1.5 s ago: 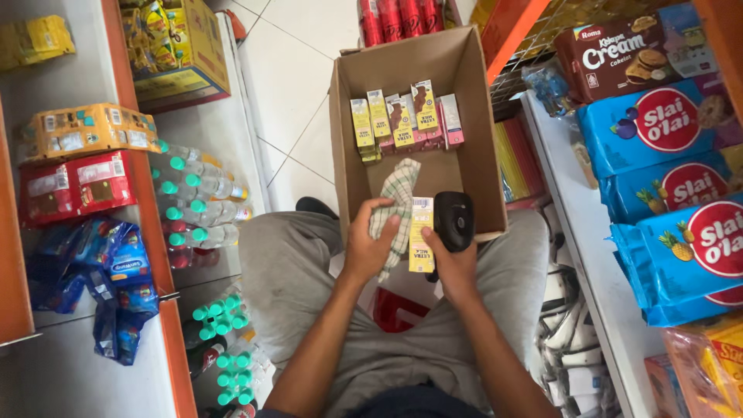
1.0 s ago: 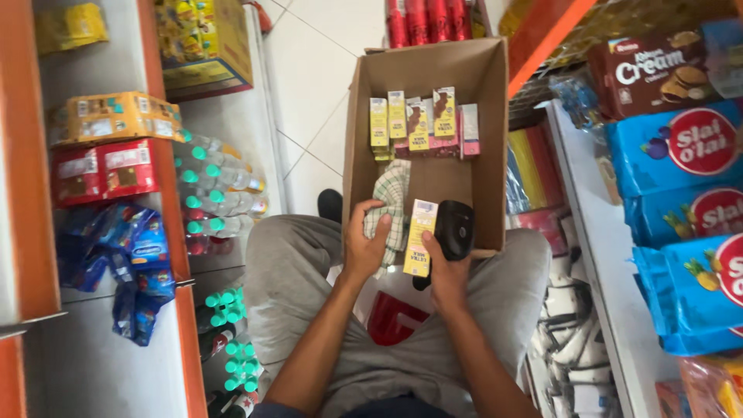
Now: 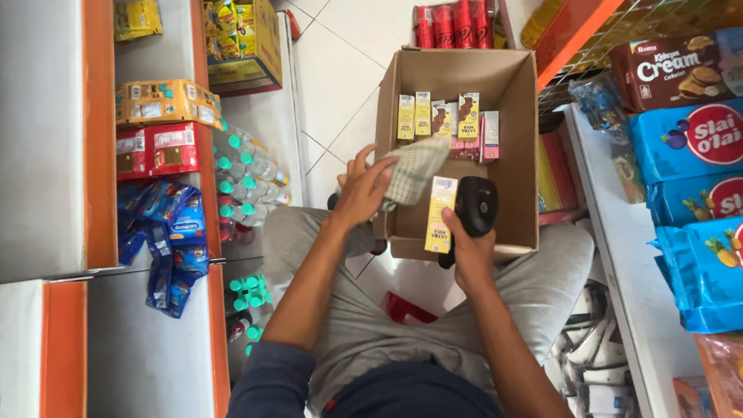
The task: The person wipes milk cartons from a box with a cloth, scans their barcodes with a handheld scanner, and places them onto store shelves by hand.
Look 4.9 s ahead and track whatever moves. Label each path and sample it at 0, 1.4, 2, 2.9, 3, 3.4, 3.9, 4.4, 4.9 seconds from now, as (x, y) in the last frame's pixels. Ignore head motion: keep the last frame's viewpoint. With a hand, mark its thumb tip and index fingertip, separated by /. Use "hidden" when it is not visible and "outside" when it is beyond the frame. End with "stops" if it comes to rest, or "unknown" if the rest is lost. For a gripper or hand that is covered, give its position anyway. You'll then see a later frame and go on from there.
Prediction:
black handheld barcode scanner: (476, 206) (369, 224) (358, 155) outside outside outside outside (202, 141) (481, 113)
checkered cloth: (414, 170) (393, 171) (393, 171) (393, 171) (393, 171) (393, 171) (393, 171) (393, 171) (407, 160)
yellow chocolate milk carton: (440, 215) (332, 198) (297, 231) outside outside outside outside outside hidden
left hand: (391, 172)/(398, 158) (347, 205)/(330, 179) (319, 270)/(284, 205) outside outside outside outside (108, 187)/(66, 153) (409, 175)/(400, 143)
right hand: (446, 213)/(454, 203) (349, 251)/(362, 251) (326, 193)/(332, 168) outside outside outside outside (168, 170)/(157, 133) (453, 120)/(463, 117)

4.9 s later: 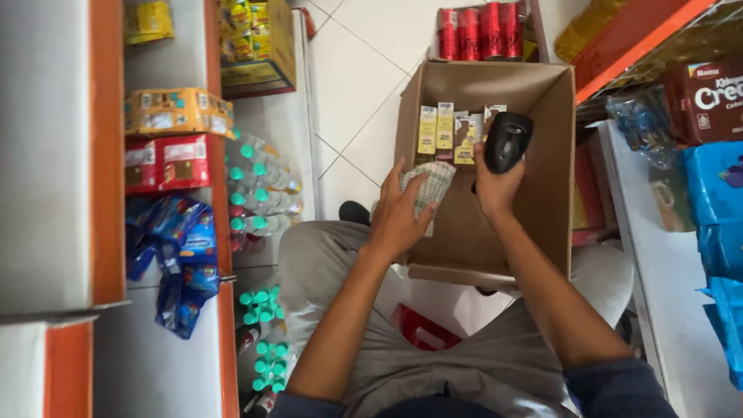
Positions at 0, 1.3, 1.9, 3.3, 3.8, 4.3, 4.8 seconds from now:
black handheld barcode scanner: (507, 142) (452, 153) (463, 146) (414, 264) (384, 293) (373, 297) (399, 232)
checkered cloth: (427, 186) (427, 189) (431, 185) (369, 239) stops
yellow chocolate milk carton: (427, 129) (427, 129) (433, 130) (358, 281) (336, 267) (337, 263) (352, 302)
left hand: (432, 206)/(424, 173) (419, 206)/(425, 176) (417, 207)/(423, 175) (343, 249)/(345, 234) (356, 269)/(332, 239) (362, 272)/(337, 242) (374, 315)/(338, 250)
right hand: (478, 147)/(488, 145) (426, 158)/(434, 162) (439, 148)/(439, 152) (388, 298)/(393, 264) (367, 325)/(374, 302) (355, 331)/(366, 317) (369, 273)/(373, 243)

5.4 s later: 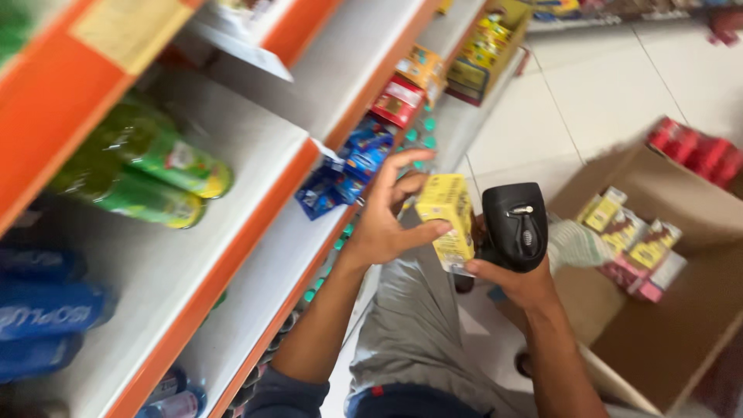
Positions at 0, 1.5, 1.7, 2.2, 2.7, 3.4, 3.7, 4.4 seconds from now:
black handheld barcode scanner: (515, 226) (285, 15) (285, 18) (288, 17) (580, 232) (609, 231) (591, 217) (630, 273)
yellow chocolate milk carton: (448, 221) outside outside outside stops
yellow chocolate milk carton: (604, 210) (604, 210) (604, 210) (604, 210) (604, 210) (604, 210) (604, 210) (597, 238)
left hand: (445, 232)/(427, 156) (235, 15)/outside (234, 15)/outside (235, 15)/outside (558, 218)/(576, 195) (551, 249)/(560, 241) (559, 253)/(561, 238) (584, 242)/(581, 224)
right hand: (467, 268)/(483, 222) (247, 52)/outside (251, 53)/outside (256, 50)/(273, 17) (543, 219)/(560, 204) (581, 227)/(600, 233) (570, 219)/(596, 223) (599, 269)/(603, 268)

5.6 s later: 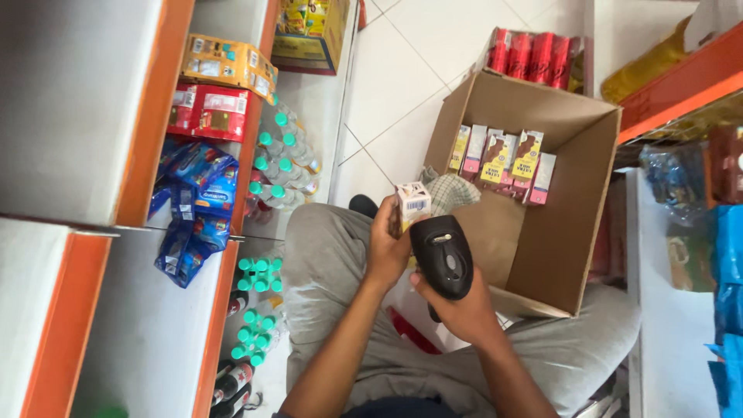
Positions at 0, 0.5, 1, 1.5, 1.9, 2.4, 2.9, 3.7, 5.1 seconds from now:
black handheld barcode scanner: (442, 255) (451, 219) (404, 217) (191, 133) outside outside (28, 141) (535, 193) (543, 203)
checkered cloth: (450, 192) (450, 192) (450, 192) (450, 192) (450, 192) (450, 192) (450, 192) (475, 196) (466, 195)
yellow chocolate milk carton: (413, 209) (398, 261) (314, 235) (132, 112) outside outside outside stops
yellow chocolate milk carton: (496, 159) (496, 159) (496, 159) (496, 159) (496, 159) (496, 159) (496, 159) (496, 159) (507, 179)
left hand: (423, 219)/(415, 196) (414, 264)/(404, 231) (288, 259)/(244, 181) outside outside outside outside (473, 210)/(476, 187) (495, 193)/(476, 162)
right hand: (415, 281)/(422, 270) (411, 253)/(422, 222) (379, 276)/(380, 224) (136, 201)/(144, 151) outside outside outside (503, 197)/(517, 197) (510, 217)/(520, 206)

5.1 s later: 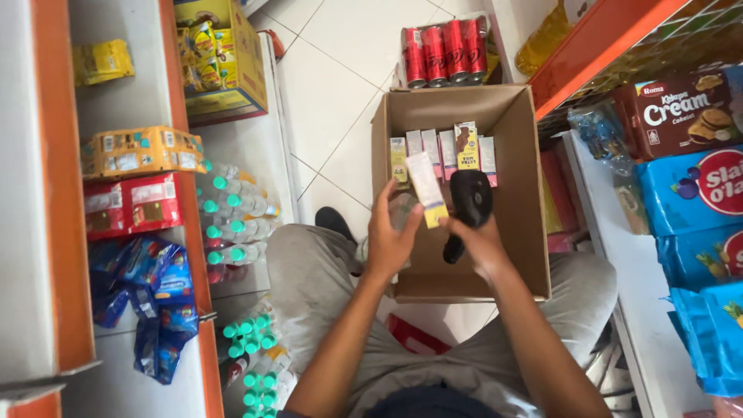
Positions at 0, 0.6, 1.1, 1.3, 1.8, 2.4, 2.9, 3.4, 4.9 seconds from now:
black handheld barcode scanner: (470, 200) (446, 266) (411, 273) (416, 272) (437, 231) (369, 243) (129, 250) outside (449, 172)
checkered cloth: (397, 218) (397, 218) (397, 218) (397, 218) (397, 218) (397, 218) (397, 218) hidden (370, 226)
yellow chocolate milk carton: (427, 189) (384, 241) (386, 225) (388, 225) (395, 283) (291, 271) outside outside hidden
left hand: (418, 209)/(394, 182) (391, 239)/(384, 213) (388, 240)/(383, 211) (391, 240)/(387, 215) (412, 275)/(395, 239) (278, 278)/(246, 239) outside outside (390, 202)/(387, 178)
right hand: (444, 221)/(451, 207) (417, 292)/(419, 280) (385, 305)/(390, 292) (388, 300)/(393, 288) (401, 265)/(410, 232) (342, 295)/(342, 245) (100, 320)/(95, 275) outside (419, 187)/(426, 186)

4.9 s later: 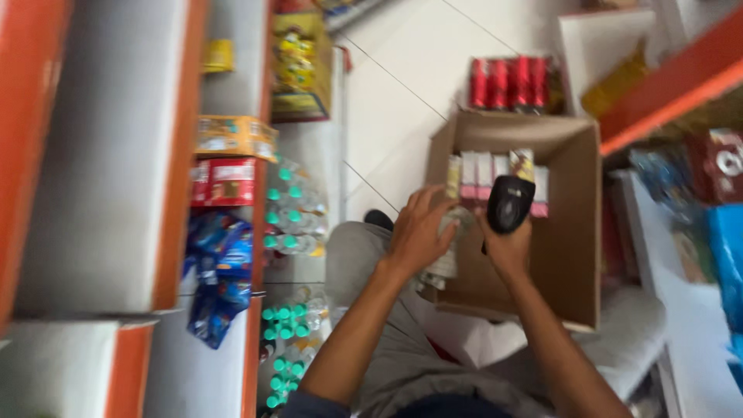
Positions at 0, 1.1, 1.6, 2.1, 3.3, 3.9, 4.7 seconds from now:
black handheld barcode scanner: (509, 204) (537, 195) (525, 237) (509, 275) (481, 286) (503, 223) (147, 179)
checkered cloth: (448, 242) (460, 244) (473, 248) (473, 248) (473, 248) (473, 248) hidden
yellow chocolate milk carton: (522, 165) (505, 179) (474, 225) (460, 244) (446, 257) (425, 263) (42, 202)
left hand: (455, 223)/(455, 201) (463, 223)/(463, 208) (487, 222)/(478, 204) (444, 240)/(449, 220) (451, 259)/(446, 229) (416, 292)/(390, 221) (64, 303)/outside
right hand: (478, 215)/(484, 215) (509, 196)/(521, 199) (497, 254)/(504, 235) (461, 283)/(481, 264) (451, 313)/(457, 297) (463, 257)/(473, 222) (108, 260)/(110, 212)

